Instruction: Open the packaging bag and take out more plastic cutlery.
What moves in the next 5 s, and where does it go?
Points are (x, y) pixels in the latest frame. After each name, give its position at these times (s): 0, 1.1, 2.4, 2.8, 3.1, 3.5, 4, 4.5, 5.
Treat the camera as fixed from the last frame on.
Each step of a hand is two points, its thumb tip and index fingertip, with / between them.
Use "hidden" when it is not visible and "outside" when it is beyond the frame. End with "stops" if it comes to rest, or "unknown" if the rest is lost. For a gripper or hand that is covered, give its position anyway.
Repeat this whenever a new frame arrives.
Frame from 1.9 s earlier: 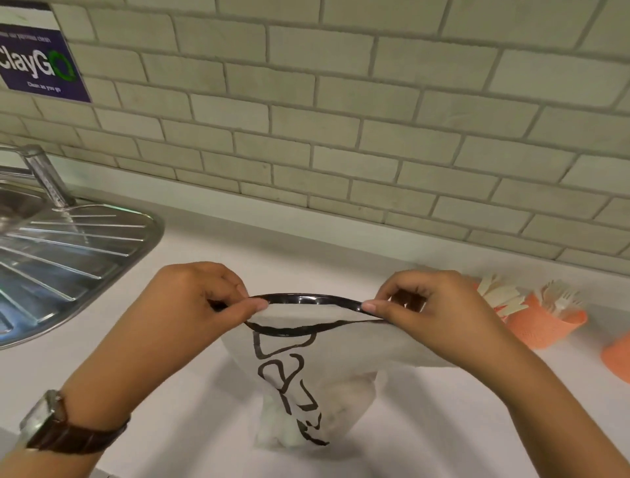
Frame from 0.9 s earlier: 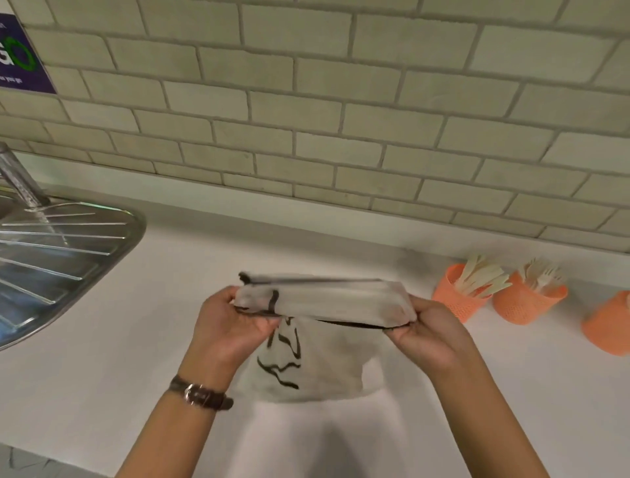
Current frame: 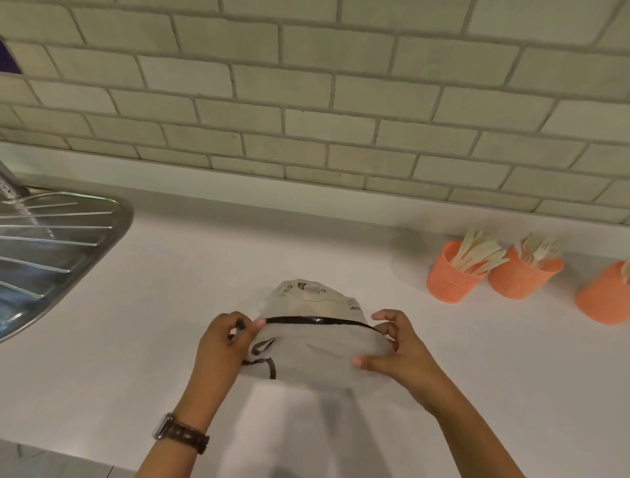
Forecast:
translucent plastic zip bag: (315, 335) (306, 336) (306, 360) (310, 366) (312, 332) (306, 343) (320, 346) (322, 336) (321, 337)
left hand: (262, 319)/(252, 339) (246, 316)/(247, 318) (255, 370)/(251, 357) (258, 338)/(277, 336) (279, 341)/(252, 301) (249, 354)/(272, 325) (307, 388)/(283, 322) (316, 380)/(290, 309) (307, 378)/(285, 309)
right hand: (350, 364)/(366, 323) (355, 349)/(366, 337) (358, 358)/(348, 346) (379, 342)/(360, 333) (362, 312)/(368, 302) (376, 336)/(361, 341) (377, 346)/(352, 308) (333, 348)/(321, 311) (327, 359)/(316, 329)

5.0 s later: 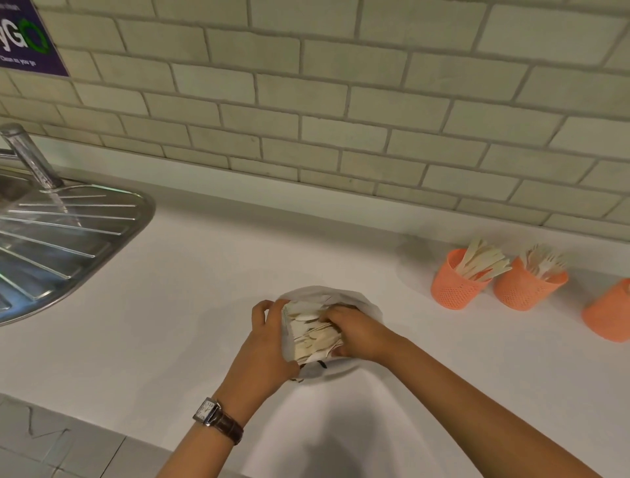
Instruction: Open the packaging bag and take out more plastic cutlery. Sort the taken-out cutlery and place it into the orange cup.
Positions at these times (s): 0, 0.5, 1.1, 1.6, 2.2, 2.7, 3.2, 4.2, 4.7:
bunch of white plastic cutlery: (317, 335) (319, 327) (404, 262) (476, 355) (464, 370) (533, 376) outside outside outside
white plastic spoon: hidden hidden (398, 265) (468, 351) (447, 361) (536, 354) outside outside outside
left hand: (307, 366)/(291, 299) (288, 360)/(284, 298) (288, 337)/(281, 285) (295, 306)/(296, 290) (318, 296)/(329, 293) (483, 374)/(499, 372) outside outside outside
right hand: (328, 352)/(319, 323) (331, 336)/(336, 329) (371, 275)/(378, 273) (448, 350)/(465, 345) (436, 379)/(447, 367) (488, 382)/(493, 386) outside/(625, 409) outside outside

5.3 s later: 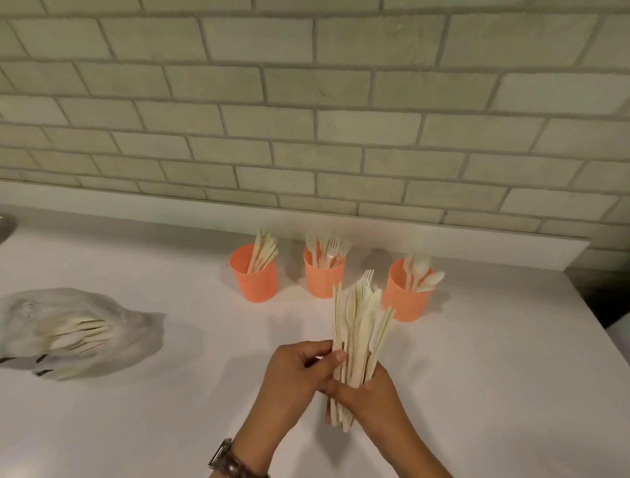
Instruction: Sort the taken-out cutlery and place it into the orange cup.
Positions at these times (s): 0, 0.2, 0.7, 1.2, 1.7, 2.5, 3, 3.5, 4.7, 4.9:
bunch of white plastic cutlery: (356, 347) (354, 340) (369, 335) (371, 328) (360, 317) (366, 331) (372, 320) (367, 309) (365, 305) (356, 297)
white plastic knife: (339, 350) (316, 339) (228, 231) (238, 248) (238, 248) hidden hidden hidden hidden hidden
white plastic knife: hidden hidden hidden (364, 308) (338, 317) (225, 234) (240, 247) (240, 247) hidden hidden
white plastic knife: hidden hidden hidden hidden hidden hidden (390, 322) (370, 318) hidden hidden
left hand: (341, 353)/(352, 347) (319, 340)/(332, 337) (233, 235)/(237, 233) (288, 281)/(283, 272) (362, 348)/(354, 334) (235, 235)/(236, 238) (298, 285)/(292, 287) (371, 351)/(374, 353) (343, 320)/(337, 322) (372, 340)/(364, 333)
right hand: (314, 388)/(320, 358) (309, 371)/(317, 360) (328, 351)/(345, 365) (318, 357)/(348, 353) (325, 356)/(339, 336) (327, 365)/(345, 358) (330, 354)/(347, 347) (355, 350)/(351, 366) (370, 335)/(379, 310) (368, 329)/(375, 299)

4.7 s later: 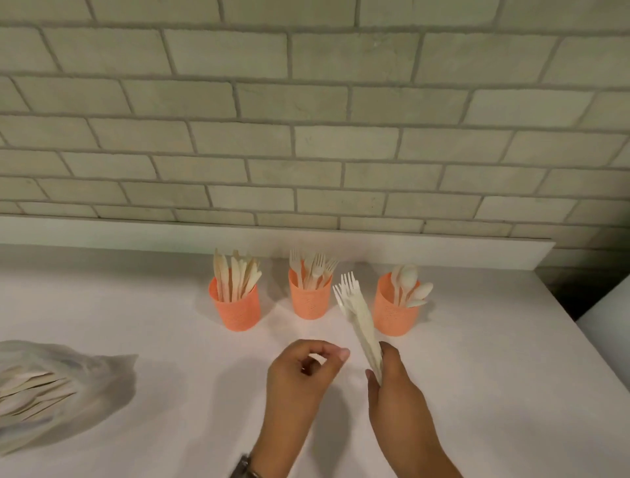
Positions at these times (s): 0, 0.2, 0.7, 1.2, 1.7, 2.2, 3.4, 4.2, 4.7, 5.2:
bunch of white plastic cutlery: (362, 330) (354, 324) (351, 317) (366, 321) (388, 332) (397, 328) (364, 341) (362, 345) (358, 343) (376, 343)
few white plastic knives: hidden hidden (346, 326) (358, 338) (368, 360) (312, 330) (233, 282) stops
few white plastic forks: hidden hidden hidden hidden (386, 322) (395, 323) (358, 339) (352, 344) (346, 341) (348, 349)
left hand: (343, 352)/(338, 354) (376, 371)/(367, 364) (364, 359)/(372, 351) (367, 358)/(368, 356) (371, 365)/(378, 361) (321, 340)/(326, 338) (364, 358)/(374, 356) (351, 356)/(331, 347) (361, 355)/(355, 349) (356, 355)/(365, 351)
right hand: (371, 363)/(377, 334) (369, 357)/(373, 324) (356, 403)/(366, 337) (357, 372)/(357, 322) (378, 347)/(355, 354) (390, 342)/(380, 350) (365, 358)/(351, 372) (357, 363)/(350, 364) (347, 377)/(342, 364) (360, 367)/(351, 358)

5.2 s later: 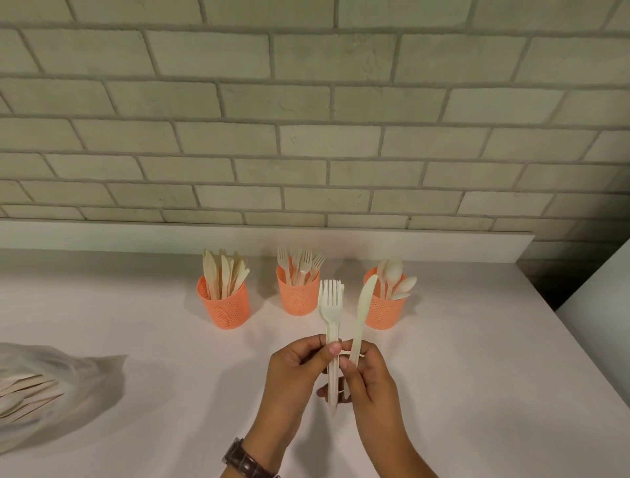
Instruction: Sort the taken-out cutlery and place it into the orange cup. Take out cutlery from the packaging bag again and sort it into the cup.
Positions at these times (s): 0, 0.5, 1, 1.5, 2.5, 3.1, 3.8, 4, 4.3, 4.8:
translucent plastic zip bag: (33, 392) (33, 392) (33, 392) (33, 392) (33, 392) (33, 392) (33, 392) outside outside (4, 359)
bunch of white plastic cutlery: (358, 333) (357, 340) (392, 344) (429, 342) (280, 269) (214, 276) hidden hidden hidden hidden
few white plastic forks: (332, 340) (327, 339) (287, 251) (317, 279) hidden (272, 274) hidden hidden hidden hidden
left hand: (339, 344)/(347, 341) (334, 344)/(341, 342) (293, 258)/(294, 253) (309, 276)/(304, 265) (182, 330)/(185, 317) (59, 319)/(60, 307) outside outside outside outside
right hand: (343, 357)/(335, 348) (344, 351)/(339, 352) (387, 348)/(368, 338) (405, 352)/(404, 352) (258, 287)/(262, 287) (208, 284)/(215, 287) (2, 394)/outside (19, 387)/(15, 365) (4, 388)/(21, 311) (46, 373)/(60, 353)

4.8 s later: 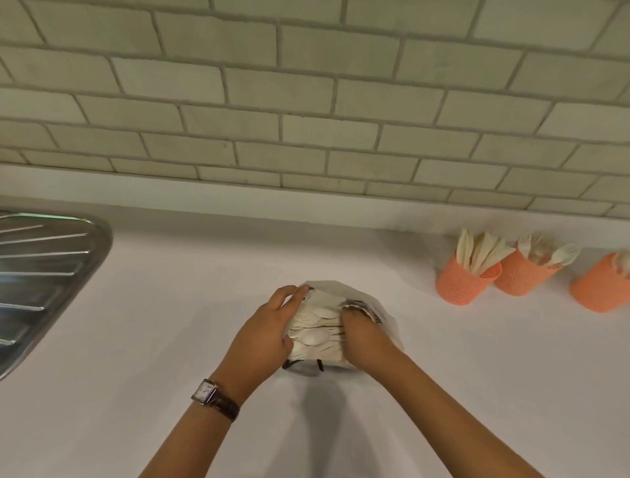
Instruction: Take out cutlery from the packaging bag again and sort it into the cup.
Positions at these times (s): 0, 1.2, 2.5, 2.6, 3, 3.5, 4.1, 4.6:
bunch of white plastic spoons, forks and knives: hidden (316, 334) (564, 311) (587, 351) outside outside outside outside
white plastic knife: hidden hidden (533, 305) (571, 344) outside outside outside (585, 228)
left hand: (285, 333)/(308, 281) (295, 322)/(307, 271) (420, 322)/(466, 318) (500, 349)/(558, 359) outside outside outside (582, 232)/(587, 230)
right hand: (345, 341)/(339, 322) (335, 336)/(328, 317) (504, 321)/(500, 319) (533, 369)/(541, 374) outside outside outside outside

